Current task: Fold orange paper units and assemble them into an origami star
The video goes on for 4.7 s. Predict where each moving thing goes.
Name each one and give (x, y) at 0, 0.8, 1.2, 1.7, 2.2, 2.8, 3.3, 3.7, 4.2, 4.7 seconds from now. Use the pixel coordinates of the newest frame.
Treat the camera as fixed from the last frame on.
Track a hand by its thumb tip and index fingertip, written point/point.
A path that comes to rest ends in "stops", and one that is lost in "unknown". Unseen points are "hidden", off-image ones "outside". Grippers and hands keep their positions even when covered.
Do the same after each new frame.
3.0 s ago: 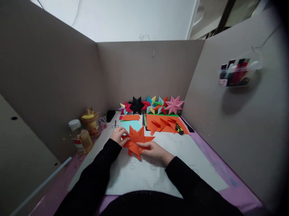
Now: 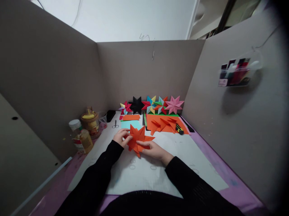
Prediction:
left hand: (131, 136)/(130, 138) (128, 137)/(128, 135) (128, 135)/(125, 136) (127, 135)/(128, 133) (129, 137)/(130, 134) (127, 135)/(129, 134) (125, 134)/(126, 136) (127, 134)/(126, 137) (129, 136)/(128, 137) (130, 136)/(128, 139)

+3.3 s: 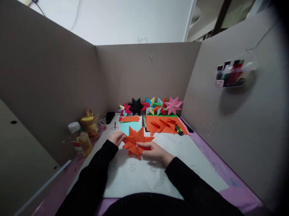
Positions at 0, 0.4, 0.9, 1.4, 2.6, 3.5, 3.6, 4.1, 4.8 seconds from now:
orange origami star: (136, 140) (136, 141) (136, 142) (135, 144) (136, 142) (139, 135) stops
folded orange paper unit: (131, 145) (131, 145) (131, 148) (131, 150) (131, 147) (133, 139) stops
left hand: (125, 136)/(125, 138) (127, 136)/(126, 139) (128, 137)/(127, 139) (129, 138)/(128, 141) (130, 137)/(124, 132) (129, 134)/(127, 135) (129, 134)/(128, 136) (130, 134)/(127, 135) (134, 136)/(134, 138)
right hand: (141, 154)/(136, 143) (142, 153)/(137, 142) (142, 153)/(137, 142) (140, 156)/(135, 144) (141, 153)/(137, 141) (143, 147)/(141, 135) (142, 147)/(140, 135) (142, 149)/(140, 135) (143, 150)/(139, 135)

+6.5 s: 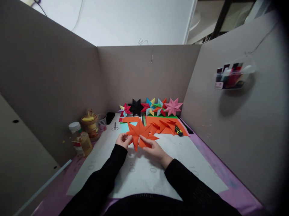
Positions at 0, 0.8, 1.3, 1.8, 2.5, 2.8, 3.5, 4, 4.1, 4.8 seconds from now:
orange origami star: (140, 133) (139, 134) (137, 138) (137, 138) (137, 139) (138, 138) (138, 138) (139, 137) (139, 137) (138, 141)
folded orange paper unit: (134, 138) (135, 139) (131, 141) (131, 143) (131, 143) (131, 142) (131, 142) (133, 141) (133, 141) (132, 146)
left hand: (133, 136)/(128, 135) (134, 137)/(132, 139) (136, 139)/(129, 133) (133, 136)/(132, 136) (124, 131)/(123, 132) (125, 131)/(123, 132) (126, 131)/(125, 134) (128, 133)/(127, 135) (128, 132)/(127, 135) (133, 141)/(130, 136)
right hand: (142, 148)/(140, 136) (143, 146)/(139, 137) (141, 151)/(137, 141) (141, 151)/(137, 142) (141, 152)/(137, 142) (142, 151)/(138, 141) (143, 151)/(138, 141) (144, 150)/(138, 141) (143, 150)/(138, 141) (141, 154)/(135, 146)

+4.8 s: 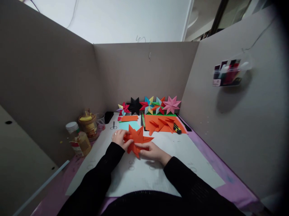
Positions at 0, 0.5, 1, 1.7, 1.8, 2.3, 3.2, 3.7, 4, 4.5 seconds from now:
folded orange paper unit: (131, 145) (130, 144) (133, 139) (131, 140) (131, 139) (131, 139) (132, 140) (132, 140) (131, 140) (130, 141)
left hand: (132, 140)/(129, 134) (129, 136)/(128, 137) (131, 135)/(130, 136) (133, 134)/(132, 139) (133, 134)/(132, 139) (134, 135)/(132, 138) (134, 136)/(131, 140) (135, 137)/(133, 139) (123, 129)/(120, 130) (122, 130)/(121, 132)
right hand: (140, 152)/(134, 144) (140, 151)/(136, 141) (141, 146)/(139, 135) (139, 151)/(136, 137) (139, 151)/(136, 137) (139, 150)/(137, 136) stops

